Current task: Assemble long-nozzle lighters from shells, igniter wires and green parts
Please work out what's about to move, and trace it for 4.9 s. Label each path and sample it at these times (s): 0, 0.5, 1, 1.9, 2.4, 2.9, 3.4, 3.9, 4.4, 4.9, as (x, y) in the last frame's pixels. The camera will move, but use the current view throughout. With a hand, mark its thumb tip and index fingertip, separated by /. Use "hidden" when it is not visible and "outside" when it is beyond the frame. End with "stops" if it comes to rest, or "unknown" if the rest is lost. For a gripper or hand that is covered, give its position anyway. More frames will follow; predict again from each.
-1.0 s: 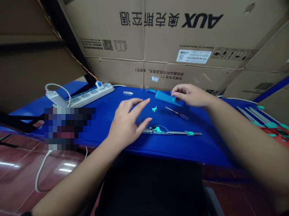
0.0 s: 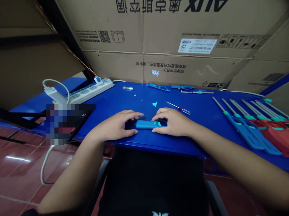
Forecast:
blue long-nozzle lighter body: (156, 126) (156, 126) (155, 126) (159, 126) (163, 126) (165, 130) (166, 131) (168, 131) (162, 115) (154, 121)
blue shell cover with green switch: (148, 124) (149, 124) (149, 124) (153, 125) (161, 125) (164, 129) (165, 131) (166, 131) (164, 125) (159, 129)
left hand: (137, 131)/(145, 116) (145, 129)/(151, 120) (145, 129)/(153, 121) (151, 132)/(153, 122) (162, 127)/(160, 122) (163, 126)/(160, 124) (161, 124)/(159, 126) (166, 125)/(163, 130) (158, 108)/(157, 117) (153, 107)/(156, 112)
right hand: (153, 131)/(151, 123) (154, 130)/(151, 122) (154, 131)/(151, 122) (169, 127)/(171, 124) (182, 123)/(178, 121) (177, 132)/(175, 128) (173, 135)/(169, 132) (174, 133)/(170, 129) (158, 141)/(172, 152) (156, 138)/(155, 124)

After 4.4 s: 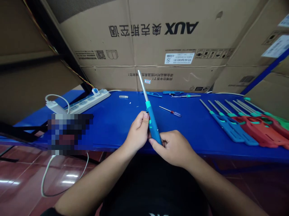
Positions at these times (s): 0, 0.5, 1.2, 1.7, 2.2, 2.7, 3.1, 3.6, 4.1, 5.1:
blue long-nozzle lighter body: (151, 119) (145, 124) (150, 117) (164, 104) (149, 113) (144, 117) (147, 119) (147, 119) (147, 119) (159, 122)
blue shell cover with green switch: (154, 127) (151, 131) (155, 124) (167, 113) (154, 119) (148, 118) (155, 121) (155, 121) (155, 121) (162, 123)
tiny metal screw: (138, 107) (138, 107) (138, 107) (138, 107) hidden hidden hidden (155, 105) (164, 101) (166, 121)
left hand: (149, 113)/(150, 121) (145, 113)/(149, 117) (145, 125)/(143, 135) (160, 141)/(150, 147) (153, 132)/(147, 141) (138, 105)/(136, 102) unknown
right hand: (151, 142)/(165, 151) (150, 140)/(149, 127) (153, 130)/(151, 117) (161, 117)/(164, 104) (155, 125)/(150, 112) (146, 124)/(143, 117) (157, 110)/(155, 103) (157, 106)/(156, 104) (163, 100)/(163, 102) (167, 121)/(166, 123)

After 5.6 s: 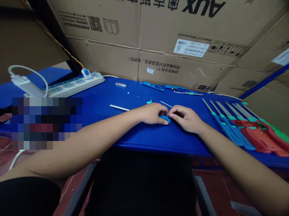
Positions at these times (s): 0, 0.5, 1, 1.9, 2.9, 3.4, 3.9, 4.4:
small red-handled screwdriver: (168, 105) (168, 105) (168, 105) (168, 105) (168, 105) (168, 105) (176, 109) (185, 103)
right hand: (169, 115)/(169, 117) (169, 116)/(168, 117) (172, 121)/(166, 120) (174, 122)/(168, 120) (173, 123)/(166, 122) (174, 122)/(166, 120) (180, 115)/(180, 110) (194, 97)/(189, 95)

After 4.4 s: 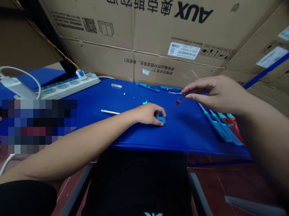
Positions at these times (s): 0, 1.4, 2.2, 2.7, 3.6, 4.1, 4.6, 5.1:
blue long-nozzle lighter body: (158, 119) (159, 120) (159, 120) (159, 119) (155, 121) (158, 121) (154, 128) (155, 128)
blue shell cover with green switch: (161, 120) (161, 120) (161, 120) (161, 120) (159, 121) (161, 121) (158, 130) (159, 130)
small red-handled screwdriver: (178, 103) (173, 104) (172, 104) (171, 104) (171, 107) (171, 107) (173, 117) (172, 118)
left hand: (163, 126)/(165, 118) (163, 126)/(164, 118) (163, 126)/(165, 119) (163, 126)/(165, 118) (160, 115)/(165, 118) (165, 114)/(171, 114) (169, 118)/(172, 120) (170, 127)/(168, 125)
right hand: (186, 97)/(182, 96) (179, 97)/(176, 96) (177, 96)/(175, 97) (176, 98)/(173, 99) (168, 99)/(175, 102) (165, 92)/(179, 102) (168, 102)/(182, 110) (167, 104)/(178, 109)

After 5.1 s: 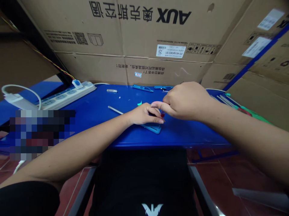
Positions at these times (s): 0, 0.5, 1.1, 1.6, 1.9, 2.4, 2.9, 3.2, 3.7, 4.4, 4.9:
small red-handled screwdriver: (163, 115) (165, 118) (164, 119) (165, 119) (164, 120) (163, 120) (163, 118) (161, 119) (161, 116) (158, 119) (157, 118)
left hand: (163, 124)/(162, 122) (164, 126)/(166, 125) (164, 127)/(164, 127) (163, 128)/(165, 129) (163, 128)/(165, 130) (163, 128)/(164, 130) (161, 134)/(167, 129) (156, 139)/(163, 128) (156, 137)/(160, 128) stops
right hand: (155, 103)/(169, 107) (165, 109)/(173, 111) (165, 113)/(171, 111) (167, 118)/(165, 115) (161, 113)/(176, 115) (166, 115)/(172, 117) (170, 115)/(168, 118) (168, 116)/(164, 121) (167, 114)/(164, 118) (157, 118)/(162, 120) (160, 119)/(157, 119)

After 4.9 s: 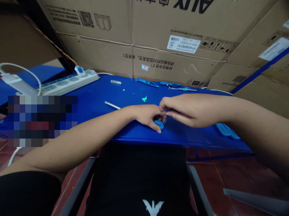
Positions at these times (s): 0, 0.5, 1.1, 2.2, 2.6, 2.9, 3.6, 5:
blue long-nozzle lighter body: (157, 124) (156, 122) (143, 117) (203, 84) (198, 116) (205, 113) (204, 122) hidden
blue shell cover with green switch: (159, 125) (160, 123) (153, 120) (213, 87) (205, 121) (210, 114) (213, 128) hidden
small red-handled screwdriver: (166, 114) (177, 104) (169, 98) (170, 102) stops
blue lighter shell half: (149, 83) (149, 83) (149, 83) (149, 83) (149, 83) (148, 83) (155, 114) (160, 119)
metal nozzle with igniter wires: hidden hidden (184, 88) (184, 88) (184, 88) (184, 88) (182, 87) (174, 133)
left hand: (160, 133)/(163, 124) (160, 134)/(164, 123) (136, 123)/(138, 114) (118, 54)/(125, 58) (133, 66)/(135, 72) (142, 83)/(143, 80) (147, 113)/(147, 115) (153, 128)/(153, 128)
right hand: (168, 116)/(164, 115) (180, 107)/(170, 103) (170, 100)/(170, 98) (198, 90)/(199, 86) (199, 118)/(201, 116) (198, 110)/(203, 111) (183, 90)/(180, 89) (177, 134)/(171, 129)

